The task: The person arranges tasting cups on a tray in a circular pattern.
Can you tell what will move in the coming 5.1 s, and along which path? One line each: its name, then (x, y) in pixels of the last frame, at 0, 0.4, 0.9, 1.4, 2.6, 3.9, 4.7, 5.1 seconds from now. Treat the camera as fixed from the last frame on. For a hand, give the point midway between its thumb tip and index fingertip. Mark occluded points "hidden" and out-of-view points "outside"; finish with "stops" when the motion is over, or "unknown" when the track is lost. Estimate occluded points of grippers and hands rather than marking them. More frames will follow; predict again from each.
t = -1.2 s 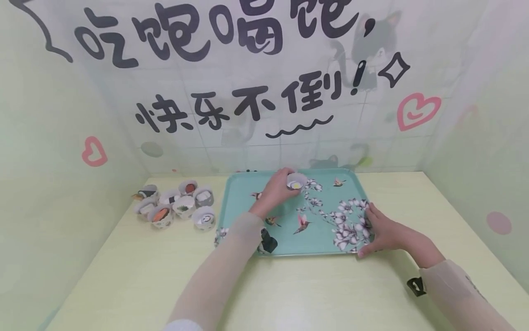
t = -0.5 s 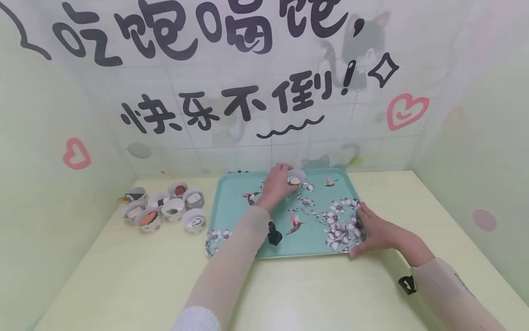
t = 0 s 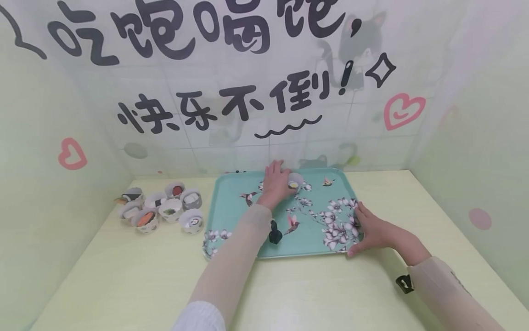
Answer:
left hand: (286, 180) (279, 176) (272, 173) (267, 171) (251, 185) (200, 202) (189, 211) (189, 214)

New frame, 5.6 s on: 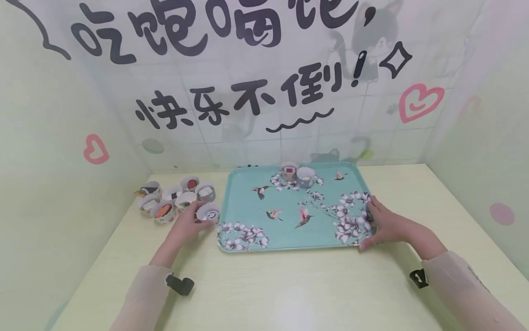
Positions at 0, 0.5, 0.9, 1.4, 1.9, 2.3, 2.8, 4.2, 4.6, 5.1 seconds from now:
small cup with white sushi roll: (208, 214) (207, 212) (209, 207) (222, 203) (237, 199) (248, 198) (260, 198) (290, 193) (299, 192) (306, 192)
left hand: (202, 211) (200, 207) (202, 202) (216, 200) (231, 197) (242, 196) (255, 196) (284, 190) (292, 189) (299, 188)

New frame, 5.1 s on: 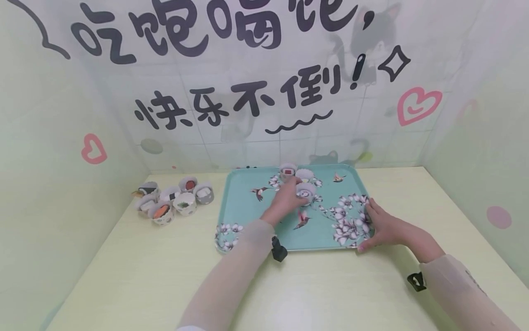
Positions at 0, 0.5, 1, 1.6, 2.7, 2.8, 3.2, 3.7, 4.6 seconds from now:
left hand: (297, 190) (297, 190) (297, 190) (293, 189) (290, 193) (289, 193) (280, 196) (265, 199) (227, 204)

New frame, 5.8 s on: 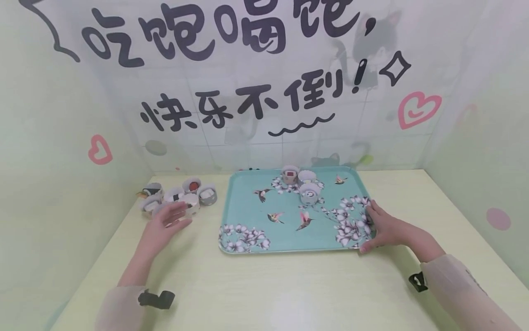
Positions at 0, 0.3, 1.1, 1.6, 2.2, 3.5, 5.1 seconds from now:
small cup with orange-topped sushi: (165, 214) (165, 214) (165, 214) (165, 214) (165, 214) (163, 219) (202, 206)
left hand: (181, 211) (170, 210) (148, 214) (150, 216) (155, 214) (153, 217) (193, 202)

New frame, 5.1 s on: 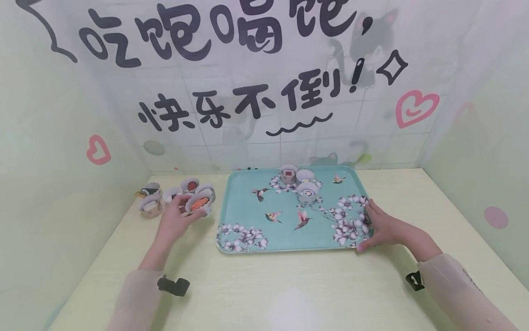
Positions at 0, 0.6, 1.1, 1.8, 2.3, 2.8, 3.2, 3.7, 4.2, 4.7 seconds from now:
small cup with orange-topped sushi: (199, 206) (224, 201) (244, 201) (275, 204) (290, 204) (301, 204) (305, 206) stops
left hand: (191, 202) (215, 199) (237, 198) (269, 201) (284, 201) (294, 201) (298, 203) (298, 203) (293, 200) (283, 197)

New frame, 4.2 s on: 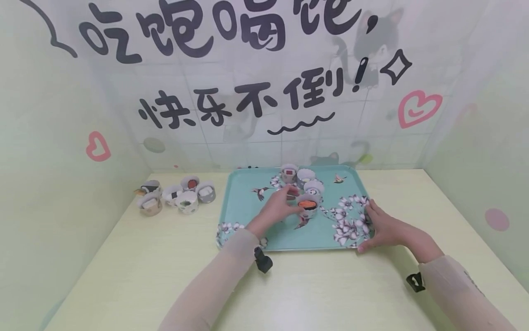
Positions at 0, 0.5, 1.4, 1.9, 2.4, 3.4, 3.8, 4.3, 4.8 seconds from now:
left hand: (294, 199) (284, 197) (253, 193) (236, 192) (217, 195) (175, 198) stops

